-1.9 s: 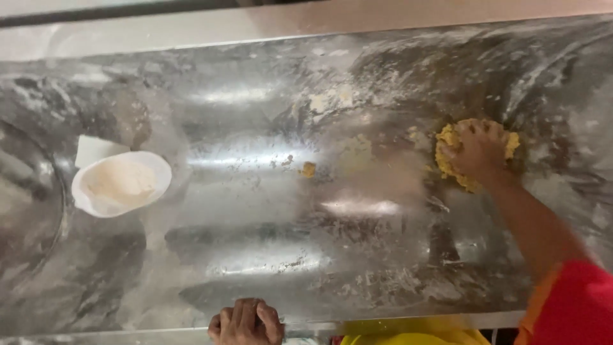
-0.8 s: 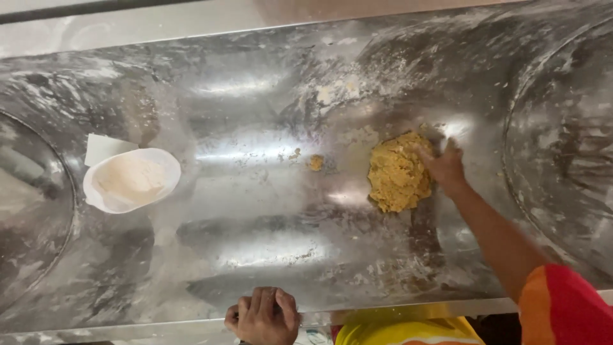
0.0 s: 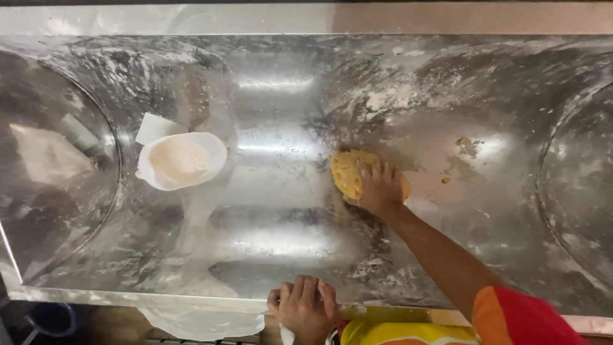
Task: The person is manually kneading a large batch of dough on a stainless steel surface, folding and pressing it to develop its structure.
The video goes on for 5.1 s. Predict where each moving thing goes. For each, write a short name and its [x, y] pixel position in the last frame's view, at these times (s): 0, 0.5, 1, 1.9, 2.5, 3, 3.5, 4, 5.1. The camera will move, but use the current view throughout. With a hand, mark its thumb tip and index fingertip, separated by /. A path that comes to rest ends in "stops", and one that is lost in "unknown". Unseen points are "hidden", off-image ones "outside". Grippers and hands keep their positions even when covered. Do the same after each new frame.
yellow dough lump: [368, 176] [384, 162] [402, 174] [433, 151] [412, 155] [392, 169] [382, 172] [370, 175] [303, 164]
left hand: [319, 281]/[320, 291] [312, 286]/[311, 295] [314, 289]/[311, 296] [315, 285]/[313, 294] [312, 288]/[311, 296] [315, 294]/[315, 298] stops
right hand: [342, 202]/[363, 163] [384, 160]/[377, 131] [364, 181]/[346, 148] [388, 175]/[401, 140] [433, 145]/[455, 137] [369, 180]/[370, 165] [358, 167]/[398, 151] [342, 170]/[362, 130] [294, 178]/[283, 157]

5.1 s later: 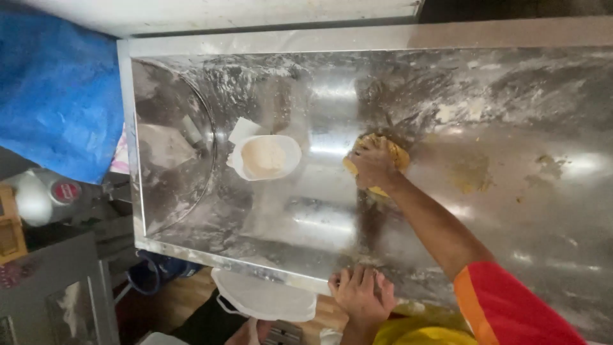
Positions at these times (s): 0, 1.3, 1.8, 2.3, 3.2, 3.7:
yellow dough lump: [377, 163] [426, 174] [422, 173] [507, 169] [485, 167] [434, 145]
left hand: [384, 277]/[377, 281] [369, 269]/[367, 276] [367, 272]/[366, 281] [380, 271]/[378, 271] stops
right hand: [361, 180]/[353, 161] [335, 168]/[335, 172] [438, 186]/[446, 185] [503, 184]/[514, 163] [435, 203]/[430, 200] [403, 182]/[402, 149]

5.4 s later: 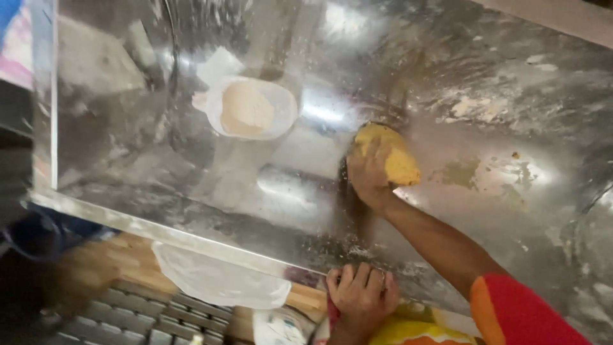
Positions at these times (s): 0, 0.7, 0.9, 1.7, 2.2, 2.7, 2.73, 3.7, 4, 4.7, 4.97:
yellow dough lump: [387, 155] [435, 184] [500, 173] [552, 204] [485, 188] [473, 188] [470, 187] [468, 179] [478, 159] [440, 174] [450, 163]
left hand: [385, 272]/[377, 284] [392, 272]/[384, 285] [390, 270]/[383, 284] [396, 265]/[390, 275] [405, 274]/[395, 281] [398, 275]/[392, 280] [398, 275]/[391, 280] [397, 276]/[390, 278] [403, 289]/[393, 288] [403, 285]/[393, 285] [405, 293]/[392, 290]
right hand: [365, 155]/[364, 148] [413, 209]/[414, 190] [522, 199]/[541, 182] [550, 221]/[580, 208] [469, 177]/[487, 182] [469, 168]/[483, 163] [461, 168]/[475, 161] [444, 206]/[458, 166] [476, 171]/[490, 134] [419, 194]/[447, 150] [437, 168]/[450, 134]

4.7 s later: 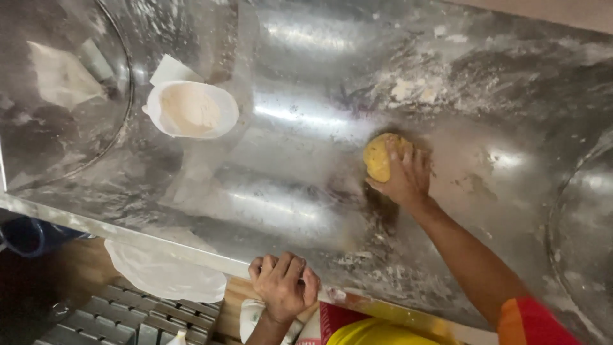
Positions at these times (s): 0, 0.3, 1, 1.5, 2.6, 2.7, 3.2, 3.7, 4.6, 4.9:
yellow dough lump: [388, 158] [396, 147] [405, 146] [406, 162] [382, 173] [398, 174] [437, 175] [435, 168] [354, 151] [361, 154]
left hand: [308, 266]/[304, 267] [306, 273]/[302, 272] [306, 268]/[303, 267] [305, 272]/[300, 268] [304, 277]/[297, 272] [305, 277]/[297, 273] [306, 274]/[296, 272] [310, 276]/[304, 277] [303, 261]/[307, 258] [325, 147]/[317, 144]
right hand: [368, 180]/[393, 134] [383, 152]/[396, 116] [389, 165]/[401, 132] [402, 192]/[397, 161] [372, 186]/[381, 162] [359, 180]/[358, 146] [425, 196]/[438, 165] [463, 154]/[471, 143] [354, 152]/[353, 154] [394, 140]/[396, 138]

